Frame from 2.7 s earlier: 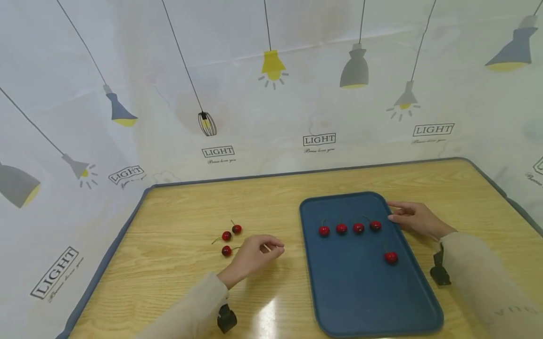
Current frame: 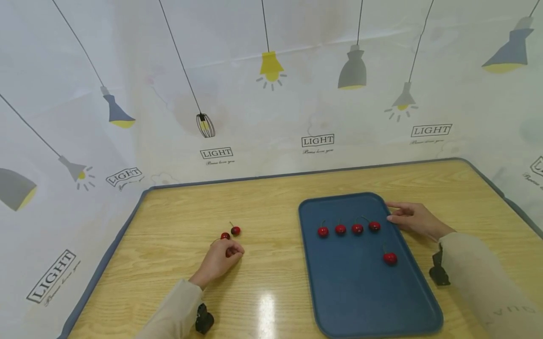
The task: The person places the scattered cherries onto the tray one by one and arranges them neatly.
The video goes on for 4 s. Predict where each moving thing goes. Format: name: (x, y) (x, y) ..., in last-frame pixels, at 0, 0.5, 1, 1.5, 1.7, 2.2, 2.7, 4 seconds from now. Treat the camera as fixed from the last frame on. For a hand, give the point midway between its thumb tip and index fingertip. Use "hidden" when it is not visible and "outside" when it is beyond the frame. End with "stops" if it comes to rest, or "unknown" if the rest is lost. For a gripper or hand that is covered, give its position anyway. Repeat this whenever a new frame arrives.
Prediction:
red cherry with stem: (227, 253) (228, 254) (234, 283) (259, 271) (261, 263) (258, 249) (261, 250) (269, 244)
left hand: (245, 249) (244, 249) (246, 254) (251, 261) (253, 262) (254, 260) (252, 257) (268, 231)

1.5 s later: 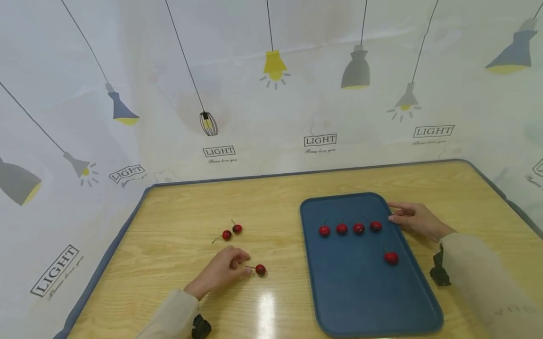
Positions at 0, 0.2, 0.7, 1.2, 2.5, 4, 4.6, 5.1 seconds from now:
red cherry with stem: (260, 269) (263, 261) (259, 247) (262, 248) (270, 242) (356, 266) (376, 262) (375, 262)
left hand: (253, 259) (254, 260) (256, 258) (253, 256) (270, 229) (352, 242) (370, 241) (368, 241)

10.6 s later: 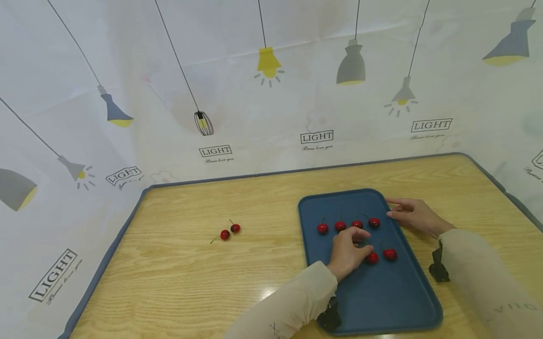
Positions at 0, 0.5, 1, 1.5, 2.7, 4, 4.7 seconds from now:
left hand: (368, 238) (367, 239) (366, 236) (342, 233) (223, 219) (221, 238) (226, 237)

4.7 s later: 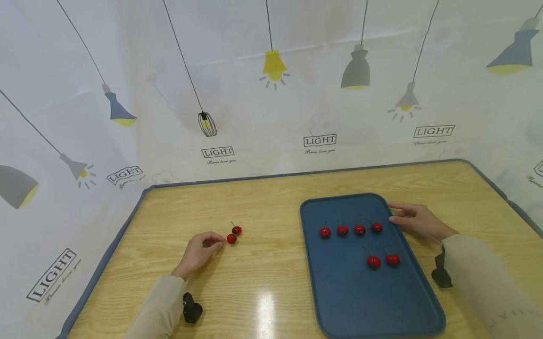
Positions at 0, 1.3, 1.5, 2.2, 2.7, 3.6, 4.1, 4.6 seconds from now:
red cherry with stem: (231, 239) (248, 245) (252, 246) (282, 242) (316, 242) (351, 262) (355, 269) (356, 265)
left hand: (227, 239) (244, 241) (247, 242) (274, 233) (310, 227) (346, 242) (350, 247) (351, 244)

